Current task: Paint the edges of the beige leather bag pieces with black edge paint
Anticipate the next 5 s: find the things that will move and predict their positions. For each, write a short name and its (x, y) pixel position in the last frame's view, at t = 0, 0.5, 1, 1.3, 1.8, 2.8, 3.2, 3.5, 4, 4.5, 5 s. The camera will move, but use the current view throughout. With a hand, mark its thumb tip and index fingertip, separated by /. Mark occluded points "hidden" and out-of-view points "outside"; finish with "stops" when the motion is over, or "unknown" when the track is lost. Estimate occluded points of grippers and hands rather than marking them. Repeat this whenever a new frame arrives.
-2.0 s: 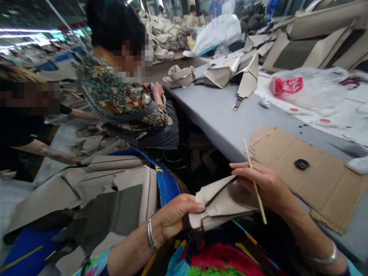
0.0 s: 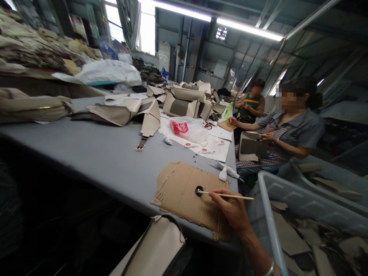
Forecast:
thin wooden stick: (227, 195) (232, 194) (242, 202) (226, 247) outside outside outside outside outside (202, 267) (195, 268)
right hand: (211, 193)/(210, 195) (216, 190)/(216, 189) (222, 200)/(224, 196) (207, 251)/(205, 245) outside outside outside outside outside outside/(182, 265) outside/(176, 263)

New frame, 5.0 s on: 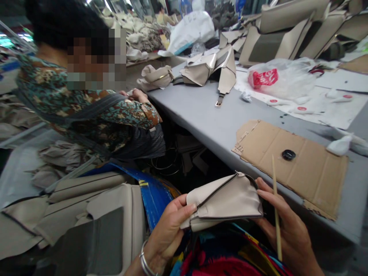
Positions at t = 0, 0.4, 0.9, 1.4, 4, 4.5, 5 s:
beige leather bag: (223, 201) (223, 203) (224, 204) (229, 209) (173, 199) (195, 275) (219, 224)
thin wooden stick: (277, 207) (276, 210) (273, 208) (266, 202) (289, 232) (268, 233) (265, 216)
left hand: (198, 205)/(201, 197) (199, 208)/(198, 204) (199, 206)/(197, 203) (193, 195)/(199, 206) unknown
right hand: (254, 213)/(257, 194) (256, 218)/(257, 200) (251, 218)/(255, 195) (247, 224)/(249, 193) (256, 232)/(250, 239) (242, 246)/(232, 245) (247, 218)/(239, 210)

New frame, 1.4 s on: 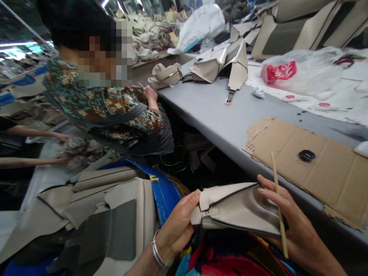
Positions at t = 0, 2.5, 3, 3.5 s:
beige leather bag: (239, 209) (184, 195) (207, 271) (228, 223)
thin wooden stick: (279, 205) (306, 238) (285, 237) (278, 219)
right hand: (258, 225)/(261, 194) (268, 234)/(263, 241) (255, 248)/(244, 246) (258, 219)/(250, 211)

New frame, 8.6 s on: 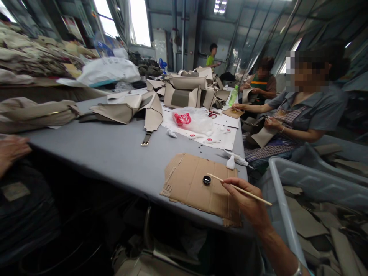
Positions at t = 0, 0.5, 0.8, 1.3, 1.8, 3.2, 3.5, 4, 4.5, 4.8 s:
thin wooden stick: (239, 189) (246, 187) (216, 231) (204, 250) (198, 246) outside outside outside (175, 266) (175, 274)
right hand: (226, 186)/(225, 183) (230, 185)/(231, 182) (203, 235)/(202, 236) (188, 261)/(187, 264) (187, 255)/(187, 263) outside outside outside (164, 265)/(152, 267) (161, 275)/(151, 275)

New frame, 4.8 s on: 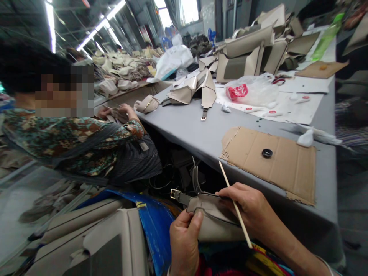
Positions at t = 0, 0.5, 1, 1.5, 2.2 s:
beige leather bag: (216, 218) (225, 221) (214, 225) (214, 222) (215, 216)
thin wooden stick: (235, 204) (244, 205) (232, 204) (227, 190) (232, 187)
left hand: (201, 210)/(203, 207) (183, 218)/(186, 202) (196, 210)/(208, 224) (198, 208)/(209, 234) (201, 212)/(212, 215)
right hand: (225, 200)/(218, 197) (232, 204)/(225, 202) (221, 204)/(215, 206) (222, 198)/(216, 196) (225, 194)/(223, 194)

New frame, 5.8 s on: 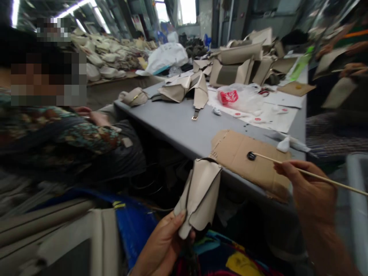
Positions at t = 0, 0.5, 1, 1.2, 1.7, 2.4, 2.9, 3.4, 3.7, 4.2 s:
beige leather bag: (199, 195) (200, 198) (204, 202) (205, 202) (206, 202) (207, 200) (206, 198) stops
thin wooden stick: (309, 174) (237, 248) (225, 268) (221, 275) (221, 273) (230, 274) (251, 260) (270, 247) (270, 247) (265, 245)
left hand: (188, 215)/(190, 210) (188, 215)/(192, 213) (199, 223)/(202, 222) (199, 223)/(203, 222) (201, 223)/(204, 222) (202, 219)/(204, 220) (200, 216)/(203, 217) (198, 213)/(201, 214) (199, 213)/(201, 216) (195, 212)/(198, 216)
right hand: (279, 165)/(279, 166) (227, 247)/(221, 243) unknown

